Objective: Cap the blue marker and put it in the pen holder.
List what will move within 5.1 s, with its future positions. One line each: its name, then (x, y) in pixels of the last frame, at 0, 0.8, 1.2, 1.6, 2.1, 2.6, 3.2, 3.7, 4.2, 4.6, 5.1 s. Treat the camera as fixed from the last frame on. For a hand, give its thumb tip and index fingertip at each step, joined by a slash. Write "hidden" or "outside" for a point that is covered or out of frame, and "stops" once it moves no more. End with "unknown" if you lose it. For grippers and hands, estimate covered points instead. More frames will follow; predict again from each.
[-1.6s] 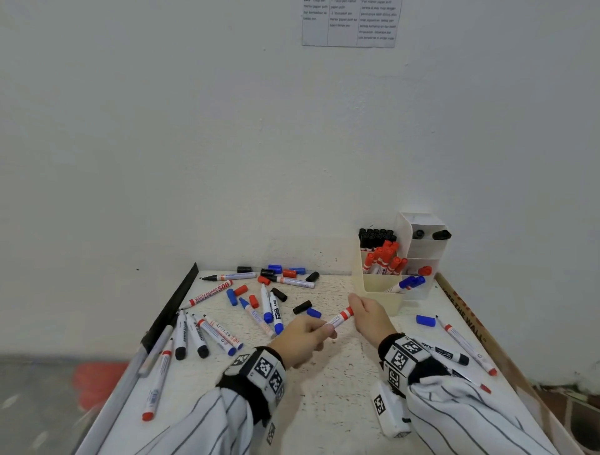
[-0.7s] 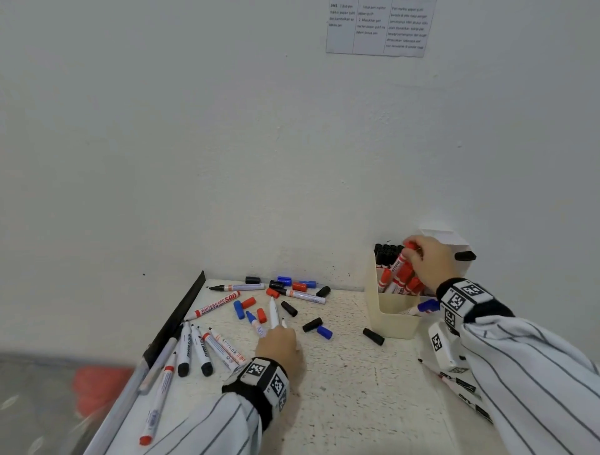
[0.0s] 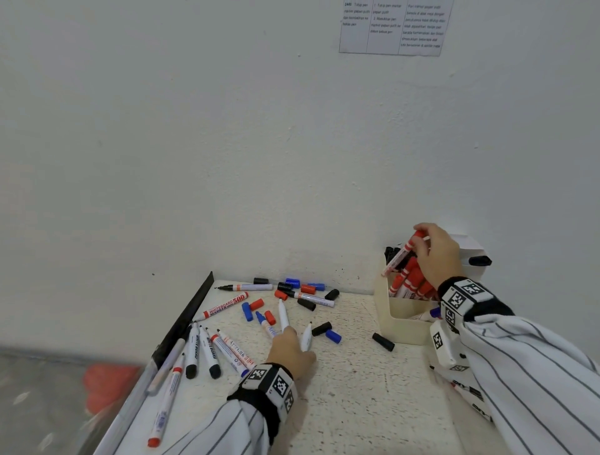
red-capped white marker: (403, 253) (399, 271) (400, 265) (395, 267) (393, 276) (394, 278) hidden hidden hidden hidden hidden
blue whiteboard marker with black lettering: (306, 339) (313, 336) (314, 338) (315, 339) (315, 339) (315, 337) (297, 315) (294, 316) (285, 317) stops
left hand: (311, 349)/(296, 331) (318, 340)/(310, 325) (320, 343)/(311, 328) (320, 343)/(312, 330) (320, 343)/(313, 331) (319, 338)/(311, 326) (296, 322)/(298, 323) (300, 325)/(293, 316) (293, 325)/(285, 316) stops
right hand: (417, 236)/(415, 228) (384, 271)/(398, 253) (401, 253)/(402, 240) (387, 277)/(396, 248) (402, 270)/(395, 258) (402, 278)/(397, 269) (345, 318)/(334, 313) (339, 337)/(335, 319) (301, 295)/(295, 283) (296, 294)/(293, 285) (294, 295)/(291, 289)

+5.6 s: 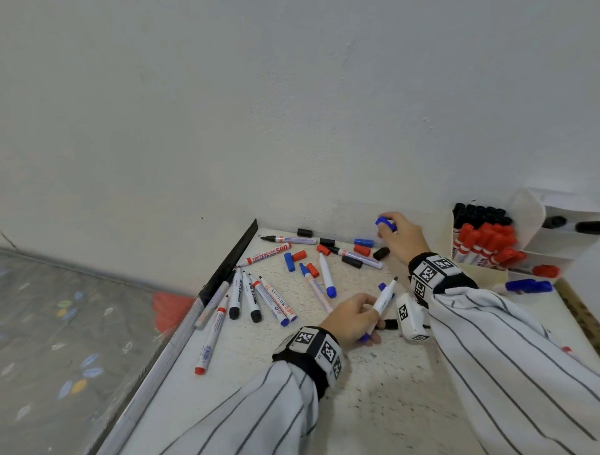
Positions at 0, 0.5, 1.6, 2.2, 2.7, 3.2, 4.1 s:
blue whiteboard marker with black lettering: (380, 307) (372, 291) (387, 304) (384, 316) (381, 335) (374, 325) (390, 323)
blue marker cap: (386, 223) (420, 271) (416, 297) (412, 309) (409, 330) (398, 316) (401, 318)
left hand: (378, 310)/(382, 304) (371, 300)/(374, 291) (376, 315)/(386, 301) (377, 325)/(384, 310) (388, 349)/(387, 329) (382, 333)/(379, 326) (389, 321)/(390, 328)
right hand: (381, 223)/(379, 216) (417, 274)/(412, 258) (417, 297)/(409, 288) (418, 306)/(409, 291) (406, 301)/(411, 332) (394, 312)/(394, 296) (402, 296)/(411, 322)

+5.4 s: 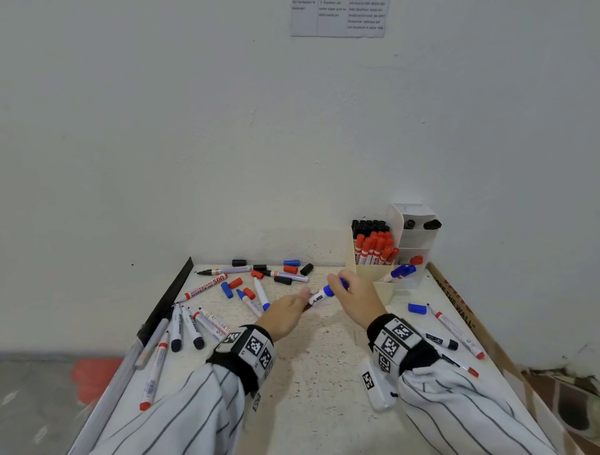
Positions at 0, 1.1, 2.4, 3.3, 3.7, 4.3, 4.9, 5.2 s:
blue whiteboard marker with black lettering: (322, 296) (420, 255) (399, 261) stops
blue whiteboard marker with black lettering: (262, 294) (264, 294) (273, 303) (301, 317) (323, 327) (320, 334) (327, 331) (319, 331)
blue marker cap: (335, 288) (436, 255) (399, 261) stops
blue marker cap: (417, 309) (417, 309) (417, 309) (416, 295) (372, 311) (339, 327) (347, 324) (337, 324)
left hand: (310, 285)/(313, 307) (279, 313)/(270, 301) (275, 302)/(272, 300) (303, 321)/(301, 318) (324, 330)/(322, 322) (323, 337)/(325, 328) (331, 333)/(330, 323) (324, 333)/(320, 328)
right hand: (328, 274)/(337, 291) (435, 258)/(434, 249) (429, 275)/(422, 271) (415, 297)/(409, 292) (370, 315)/(369, 302) (337, 318)/(337, 325) (345, 312)/(346, 321) (339, 319)/(333, 318)

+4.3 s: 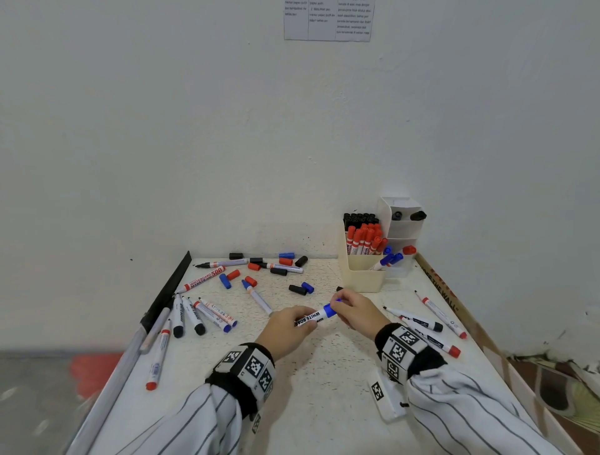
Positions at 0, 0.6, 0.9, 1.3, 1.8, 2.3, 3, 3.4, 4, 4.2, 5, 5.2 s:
blue whiteboard marker with black lettering: (314, 316) (321, 313) (313, 313) (311, 313) (319, 305) (332, 304) (341, 299) (387, 243) (402, 247) (398, 247) (393, 250) (393, 250)
slim marker with blue neck: (257, 297) (257, 297) (257, 297) (257, 297) (257, 297) (257, 297) (257, 297) (257, 297) (272, 286) (274, 284) (256, 277) (255, 277)
blue marker cap: (332, 309) (339, 306) (330, 306) (324, 308) (327, 302) (340, 303) (348, 294) (408, 241) (415, 245) (401, 246) hidden hidden
left hand: (317, 319)/(319, 312) (325, 315)/(323, 306) (318, 315)/(314, 311) (314, 311)/(312, 312) (322, 300)/(317, 311) (336, 301)/(328, 312) (347, 294)/(340, 309) (297, 284)/(293, 290) (272, 300)/(265, 297) (275, 291)/(265, 287) (260, 291)/(254, 282) (259, 290)/(253, 281)
right hand: (330, 301)/(330, 307) (337, 296)/(338, 303) (331, 302)/(326, 300) (318, 292)/(325, 310) (330, 289)/(334, 303) (339, 286)/(346, 304) (344, 281)/(350, 299) (399, 242)/(398, 235) (411, 249)/(411, 241) (400, 250)/(400, 244) (405, 230)/(392, 229) (335, 228)/(325, 227)

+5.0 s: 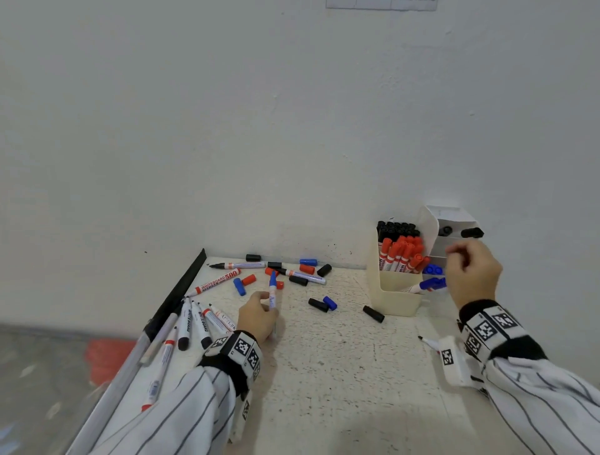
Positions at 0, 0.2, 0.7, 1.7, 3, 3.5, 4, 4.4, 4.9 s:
slim marker with blue neck: (272, 294) (271, 293) (268, 294) (283, 292) (294, 337) (295, 344) (317, 321) (420, 274) (430, 279)
blue marker with red lettering: (216, 322) (216, 322) (216, 322) (216, 322) (216, 322) (216, 322) (207, 316) (252, 323) (264, 326)
blue marker cap: (308, 262) (308, 262) (303, 261) (317, 257) (310, 318) (314, 325) (340, 303) (442, 260) (446, 269)
black whiteboard marker: (201, 326) (201, 326) (201, 326) (201, 326) (201, 326) (201, 326) (201, 326) (201, 326) (230, 304)
left hand: (275, 306)/(269, 293) (274, 305)/(269, 292) (272, 305)/(270, 294) (281, 302)/(283, 289) (292, 331)/(300, 343) (301, 335)/(304, 321) (246, 322)/(239, 328) (255, 330)/(243, 332) (270, 314)/(261, 314)
right hand: (459, 253)/(443, 251) (369, 243)/(357, 241) (301, 268)/(300, 257) (321, 257)/(313, 254) (311, 292)/(318, 321) (316, 298)/(323, 328) (345, 290)/(346, 303) (447, 253)/(443, 255) (449, 266)/(445, 262)

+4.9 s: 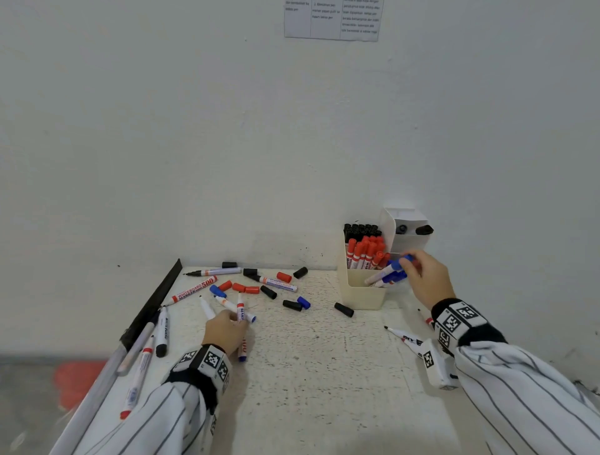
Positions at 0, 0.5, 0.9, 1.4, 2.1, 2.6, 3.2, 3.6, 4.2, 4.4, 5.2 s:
slim marker with blue neck: (387, 271) (374, 279) (370, 280) (370, 280) (370, 280) (370, 280) (370, 280) (370, 280) (370, 280) (370, 280) hidden
blue marker with red lettering: (241, 328) (244, 329) (247, 330) (249, 330) (261, 311) (266, 314) (273, 318) (281, 311) (352, 267) (362, 256) (368, 272)
blue marker with red lettering: (233, 309) (233, 309) (233, 309) (233, 309) (233, 309) (233, 309) (233, 309) (233, 309) (233, 309) (222, 297) (228, 299)
blue marker cap: (402, 263) (381, 276) hidden hidden hidden hidden hidden hidden hidden hidden hidden
blue marker cap: (304, 302) (304, 302) (304, 302) (302, 303) (293, 289) (287, 300) (286, 303) (302, 289) (373, 250) (380, 239) (374, 263)
left hand: (247, 316)/(238, 317) (243, 319)/(241, 316) (245, 319)/(243, 317) (244, 320)/(243, 315) (251, 318)/(257, 310) (264, 316)/(265, 309) (266, 311)/(276, 327) (269, 314)/(273, 330) (251, 315)/(245, 311) (250, 311)/(245, 312) (241, 313)/(232, 308)
right hand: (404, 260)/(401, 256) (382, 271)/(382, 269) (344, 283)/(339, 283) (309, 317)/(299, 299) (298, 291)/(289, 283) (284, 289)/(286, 304) (284, 280)/(290, 301) (283, 286)/(293, 297) (364, 250)/(365, 245) (372, 240)/(374, 231) (374, 260)/(374, 258)

